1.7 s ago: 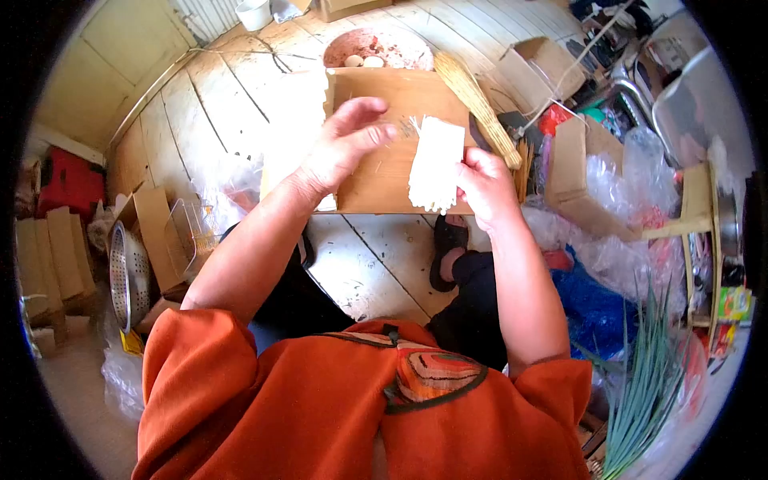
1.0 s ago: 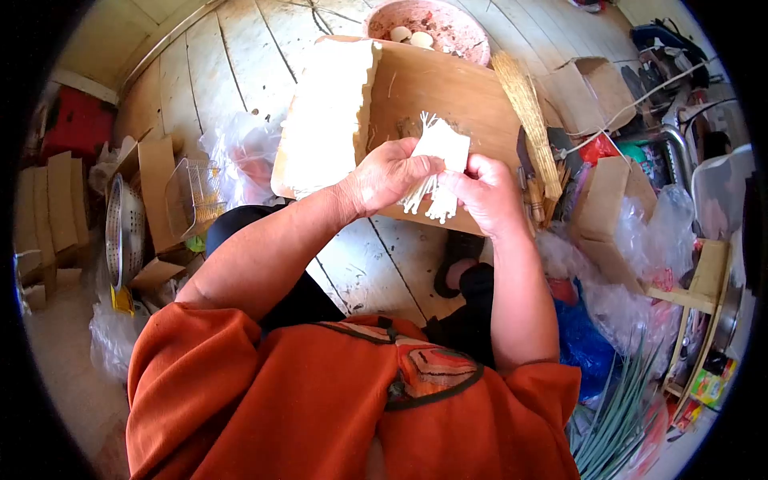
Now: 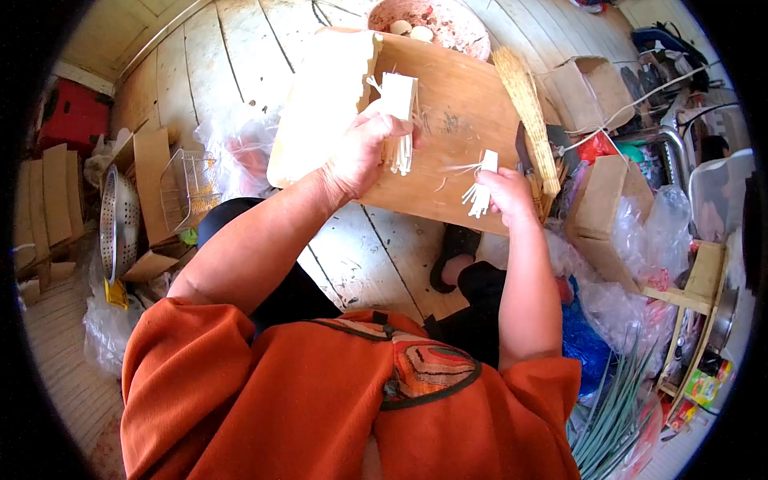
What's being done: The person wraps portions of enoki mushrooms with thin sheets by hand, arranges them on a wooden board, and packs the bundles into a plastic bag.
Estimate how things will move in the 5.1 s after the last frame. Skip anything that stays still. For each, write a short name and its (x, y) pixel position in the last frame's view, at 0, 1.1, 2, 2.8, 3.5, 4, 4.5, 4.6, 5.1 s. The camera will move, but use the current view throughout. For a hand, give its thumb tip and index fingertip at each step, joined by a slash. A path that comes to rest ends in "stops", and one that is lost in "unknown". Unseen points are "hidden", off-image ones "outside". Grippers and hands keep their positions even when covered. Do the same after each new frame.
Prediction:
enoki mushroom bundle: (398, 120) (407, 126) (435, 175) (438, 165) (438, 178) (431, 171) (435, 165) (442, 172) (435, 192)
small loose enoki bunch: (484, 182) (474, 165) stops
left hand: (400, 126)/(416, 118) (432, 139)/(433, 136) (449, 204)/(443, 199) (444, 195)/(434, 174) (447, 201)/(446, 203) (435, 196)/(424, 196) (441, 186)/(433, 185) (440, 196)/(433, 191) (453, 215)/(452, 216)
right hand: (477, 176)/(477, 181) (440, 156)/(430, 164) (443, 171)/(442, 158) (443, 169)/(441, 152) (441, 174)/(438, 167) (483, 152)/(479, 159) (450, 184)/(450, 161) (440, 181)/(445, 155) (454, 177)/(445, 166)

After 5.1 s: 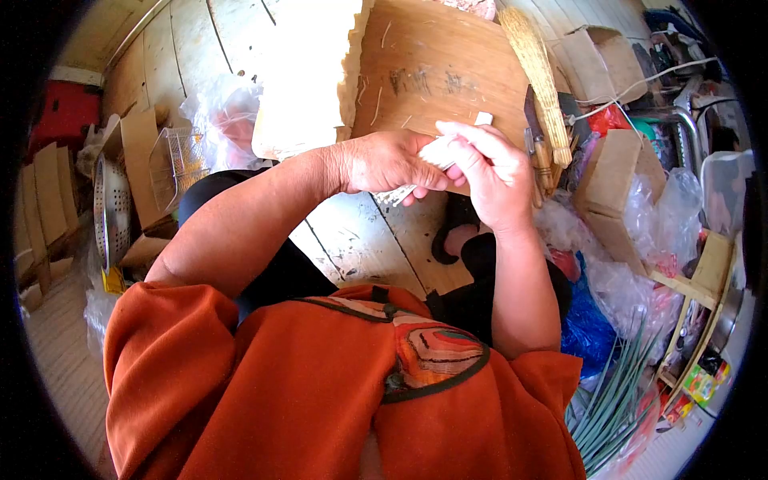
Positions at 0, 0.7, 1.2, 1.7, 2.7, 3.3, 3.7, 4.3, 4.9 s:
enoki mushroom bundle: (432, 157) (429, 136) (432, 150) (439, 126) (472, 154) (462, 177) (429, 155) (389, 151) (373, 189)
left hand: (454, 185)/(452, 185) (435, 163)/(417, 146) (437, 180)/(449, 180) (462, 136)/(454, 137) (482, 169)/(471, 165) (470, 197)/(451, 194) (431, 173)/(417, 171) (391, 172)/(379, 174) (366, 219)/(347, 221)
right hand: (454, 140)/(444, 128) (435, 125)/(439, 105) (429, 145)/(430, 139) (593, 238)/(589, 228) (438, 310)/(438, 309) (422, 347)/(423, 345) (434, 355)/(433, 355) (425, 365)/(422, 368) (451, 315)/(451, 312)

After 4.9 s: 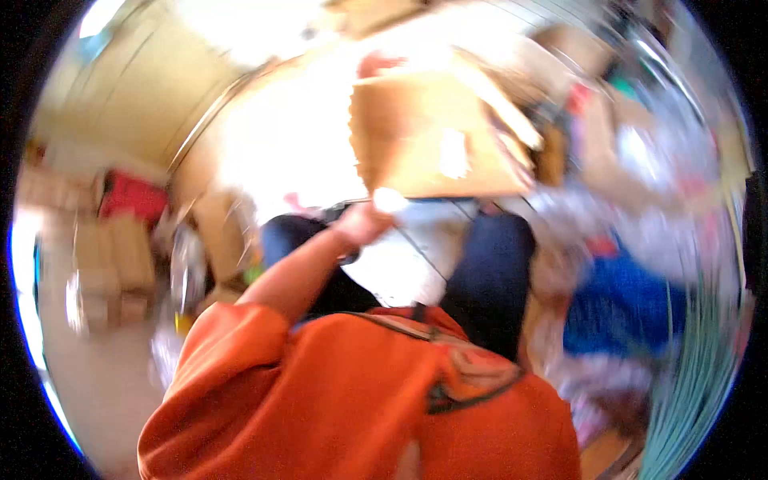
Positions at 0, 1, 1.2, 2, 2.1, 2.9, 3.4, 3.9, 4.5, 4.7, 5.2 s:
enoki mushroom bundle: (386, 202) (356, 218) (365, 215) (203, 207) (202, 222) (254, 221) (250, 222) (201, 221) (323, 143) (347, 142) (364, 131)
yellow rubber band: hidden hidden hidden hidden hidden hidden hidden (208, 210) (351, 150) (368, 147) (389, 113)
left hand: (386, 223)/(374, 230) (362, 243)/(368, 234) (369, 239)/(373, 237) (213, 213)/(215, 207) (210, 224)/(214, 224) (257, 229)/(256, 225) (252, 229)/(252, 229) (205, 214)/(209, 215) (335, 153)/(344, 151) (360, 154)/(368, 153) (380, 123)/(381, 139)
right hand: (499, 321)/(499, 320) (419, 248)/(423, 251) (418, 247)/(423, 250) (451, 244)/(454, 249) (457, 243)/(460, 248) (480, 243)/(480, 250) (483, 245)/(482, 251) (513, 243)/(509, 248) (355, 151)/(357, 150) (372, 139)/(370, 142) (396, 109)/(391, 112)

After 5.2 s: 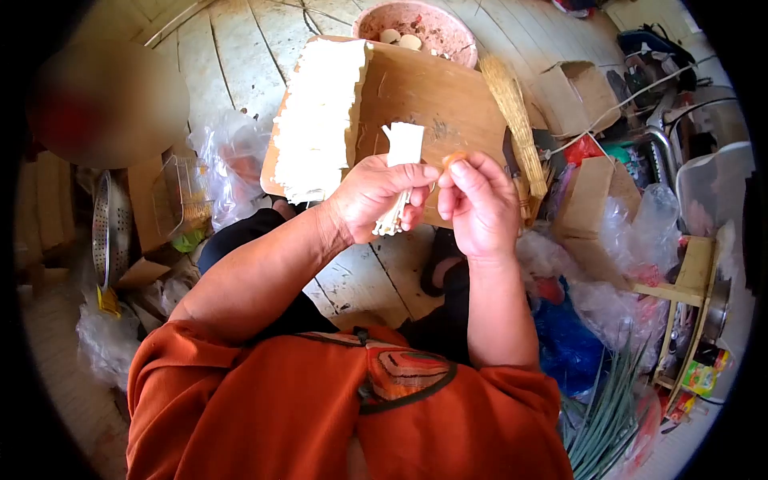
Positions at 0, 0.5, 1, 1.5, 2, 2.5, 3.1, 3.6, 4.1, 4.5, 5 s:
enoki mushroom bundle: (401, 166) (419, 142) (423, 145) (435, 181) (424, 155) (425, 150) (438, 199) (439, 191) (440, 187) stops
yellow rubber band: (451, 160) (467, 160) (463, 155) (467, 169) (451, 175) (446, 186) (433, 188) (424, 190) (428, 180) (432, 178) (440, 183)
left hand: (432, 168)/(424, 187) (445, 153)/(445, 163) (453, 155)/(453, 161) (447, 215)/(450, 216) (457, 173)/(453, 174) (437, 174)/(425, 176) (428, 237)/(425, 227) (427, 221)/(423, 191) (427, 205)/(415, 187) (438, 203)/(425, 185) (449, 185)/(443, 194)
right hand: (468, 164)/(455, 160) (462, 164)/(469, 162) (463, 162)/(466, 160) (454, 176)/(465, 171) (453, 173)/(451, 171) (474, 185)/(460, 180) (427, 212)/(436, 168) (431, 200)/(436, 177) (440, 181)/(442, 171) (449, 178)/(450, 163) (455, 177)/(455, 164)

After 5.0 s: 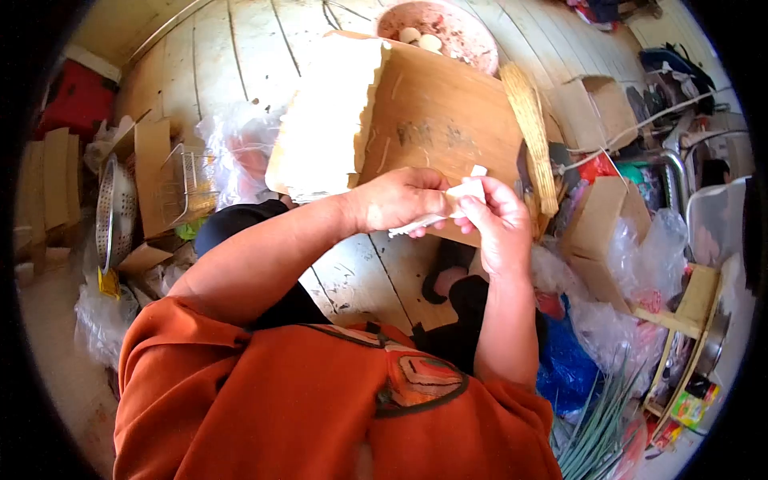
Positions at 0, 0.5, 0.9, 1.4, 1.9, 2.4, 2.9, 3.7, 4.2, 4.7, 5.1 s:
enoki mushroom bundle: (451, 200) (437, 169) (364, 46) (375, 50) (375, 50) hidden hidden hidden hidden hidden hidden
banded enoki bundle: hidden hidden hidden hidden (380, 103) (375, 35) (410, 162) (367, 42) (361, 15) (364, 21) (370, 47)
left hand: (458, 204)/(451, 211) (418, 183)/(418, 167) (353, 53)/(355, 36) (352, 61)/(357, 34) (391, 116)/(402, 97) (363, 51)/(358, 32) (433, 132)/(428, 155) (370, 56)/(363, 42) (360, 32)/(355, 22) (359, 25)/(365, 15) (358, 51)/(370, 32)
right hand: (465, 195)/(466, 181) (459, 186)/(464, 166) (403, 235)/(411, 203) (395, 271)/(399, 241) (402, 269)/(399, 261) (393, 274)/(387, 271) (389, 279)/(385, 278) (375, 291)/(373, 289) stops

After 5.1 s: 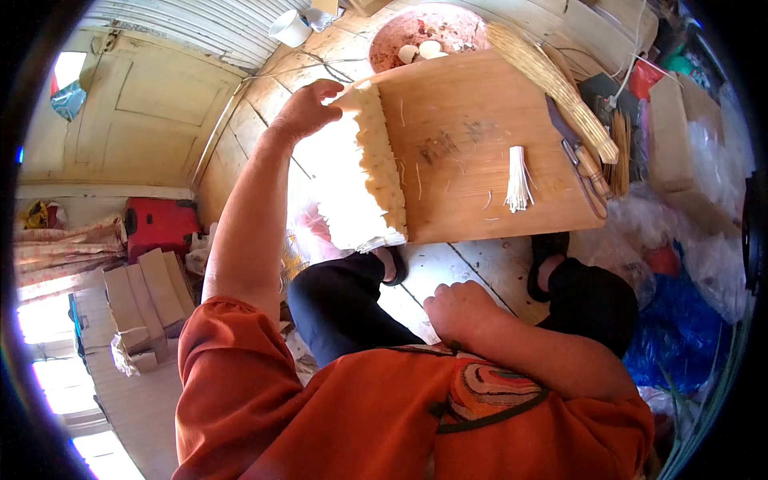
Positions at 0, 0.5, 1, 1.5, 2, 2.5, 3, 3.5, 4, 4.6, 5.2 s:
banded enoki bundle: hidden (343, 129) (346, 125) (300, 159) (301, 139) (328, 118) hidden hidden hidden hidden hidden
banded enoki bundle: hidden hidden hidden hidden hidden (346, 148) (343, 148) (303, 154) (332, 142) hidden hidden
banded enoki bundle: hidden hidden hidden hidden hidden hidden hidden hidden hidden (354, 188) (331, 191)
left hand: (335, 110)/(338, 87) (337, 139)/(335, 125) (341, 142)/(335, 128) (287, 147)/(315, 123) (320, 135)/(315, 135) (331, 155)/(329, 138) (336, 161)/(327, 149) (294, 148)/(307, 136) (326, 153)/(322, 130) (345, 209)/(340, 188) (334, 165)/(342, 169)

